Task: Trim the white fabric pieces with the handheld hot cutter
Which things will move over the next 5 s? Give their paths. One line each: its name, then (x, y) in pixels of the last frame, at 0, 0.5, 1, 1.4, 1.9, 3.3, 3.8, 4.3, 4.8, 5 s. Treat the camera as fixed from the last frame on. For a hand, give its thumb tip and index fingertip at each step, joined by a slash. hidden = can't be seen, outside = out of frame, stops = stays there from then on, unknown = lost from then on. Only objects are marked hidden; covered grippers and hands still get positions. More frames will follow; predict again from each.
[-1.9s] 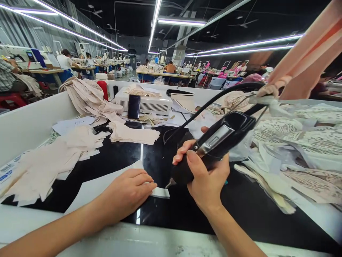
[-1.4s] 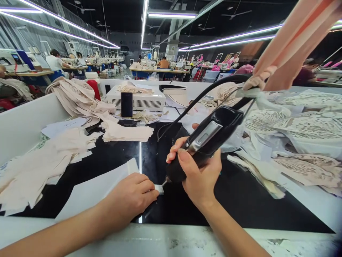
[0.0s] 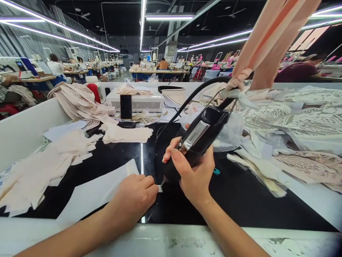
black handheld hot cutter: (198, 139) (198, 139) (199, 139) (200, 138) (199, 139) (208, 144) (211, 143) (210, 143) (209, 139) (196, 132)
left hand: (151, 186)/(150, 199) (154, 187)/(151, 197) (154, 189)/(152, 197) (156, 188)/(156, 188) (156, 188)/(156, 191) (145, 181)/(146, 186) (144, 185)/(148, 192) (150, 184)/(149, 190) (150, 187)/(149, 192) (150, 187)/(149, 192)
right hand: (167, 146)/(183, 142) (167, 145)/(182, 142) (167, 145)/(183, 142) (168, 144)/(183, 141) (167, 145)/(184, 142) (174, 151)/(189, 144) (176, 150)/(190, 136) (176, 150)/(191, 135) (175, 143)/(192, 130) (165, 137)/(181, 130)

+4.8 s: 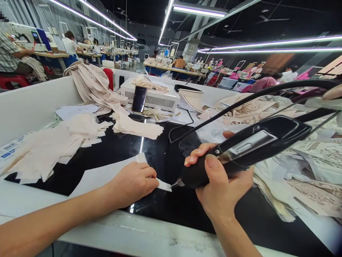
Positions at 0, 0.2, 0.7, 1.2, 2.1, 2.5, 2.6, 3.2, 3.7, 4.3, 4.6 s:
black handheld hot cutter: (245, 151) (231, 140) (219, 141) (230, 144) (238, 151) (234, 150) (231, 150) (218, 138) (204, 138) (198, 138) (198, 138)
white fabric piece with pointed tail: (110, 174) (110, 174) (110, 175) (110, 175) (109, 175) (110, 174) (110, 174) (131, 195) (131, 194) (129, 193) (128, 194)
left hand: (154, 183)/(151, 188) (153, 183)/(152, 187) (154, 183)/(153, 188) (153, 183)/(152, 188) (154, 183)/(152, 187) (155, 183)/(153, 187) (157, 183)/(156, 185) (138, 185)/(139, 193) (147, 186)/(155, 172) (145, 186)/(152, 174) (145, 186)/(153, 173)
right hand: (201, 147)/(221, 136) (192, 139)/(208, 134) (182, 140)/(199, 133) (191, 143)/(208, 137) (197, 150)/(220, 136) (193, 148)/(214, 137) (192, 148)/(212, 139) (189, 136)/(203, 137) (179, 140)/(192, 138) (173, 139)/(187, 135) (173, 140)/(186, 136)

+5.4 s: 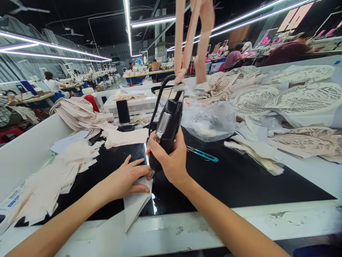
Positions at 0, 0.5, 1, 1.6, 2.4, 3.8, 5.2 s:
black handheld hot cutter: (167, 131) (167, 132) (166, 135) (166, 139) (168, 134) (156, 120) (163, 127)
white fabric piece with pointed tail: (135, 202) (134, 203) (134, 203) (133, 205) (133, 191) (139, 197) (138, 199)
left hand: (147, 191)/(146, 184) (145, 191)/(145, 184) (145, 191)/(146, 184) (147, 190)/(149, 182) (129, 186)/(142, 185) (142, 177)/(148, 181) (144, 185)/(146, 190)
right hand: (146, 140)/(157, 133) (148, 138)/(159, 133) (147, 143)/(156, 137) (146, 147)/(156, 141) (146, 143)/(158, 132) (137, 128)/(153, 122) (142, 135)/(158, 126)

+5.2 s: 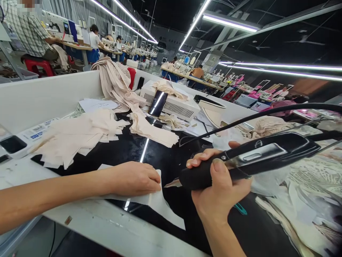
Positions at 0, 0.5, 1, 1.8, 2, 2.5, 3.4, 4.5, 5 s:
black handheld hot cutter: (250, 161) (243, 161) (298, 192) hidden hidden (312, 213) (274, 186) (290, 157) (290, 157)
white fabric piece with pointed tail: (143, 197) (143, 196) (143, 193) (122, 181) (123, 180) (120, 180) (119, 183) (131, 177) (154, 128)
left hand: (155, 188)/(153, 193) (153, 192)/(154, 195) (154, 193)/(155, 197) (154, 211)/(160, 212) (155, 212)/(161, 213) (153, 210)/(161, 212) (150, 208)/(162, 211) (147, 137)/(149, 134) (153, 110)/(151, 107)
right hand: (209, 151)/(227, 149) (202, 152)/(225, 145) (226, 170)/(250, 159) (235, 202)/(267, 199) (238, 190)/(257, 190) (213, 174)/(230, 176) (199, 165)/(215, 166) (133, 169)/(129, 162) (165, 128)/(167, 128)

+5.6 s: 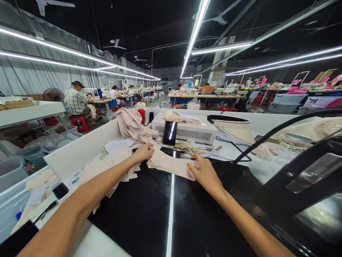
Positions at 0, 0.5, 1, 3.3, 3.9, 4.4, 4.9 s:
black handheld hot cutter: (302, 182) (302, 182) (302, 182) (302, 182) (302, 182) (302, 182) (270, 195)
left hand: (157, 152)/(155, 148) (123, 153)/(121, 148) (123, 160)/(120, 157) unknown
right hand: (188, 163)/(189, 156) (180, 175)/(176, 169) (171, 191)/(166, 186) unknown

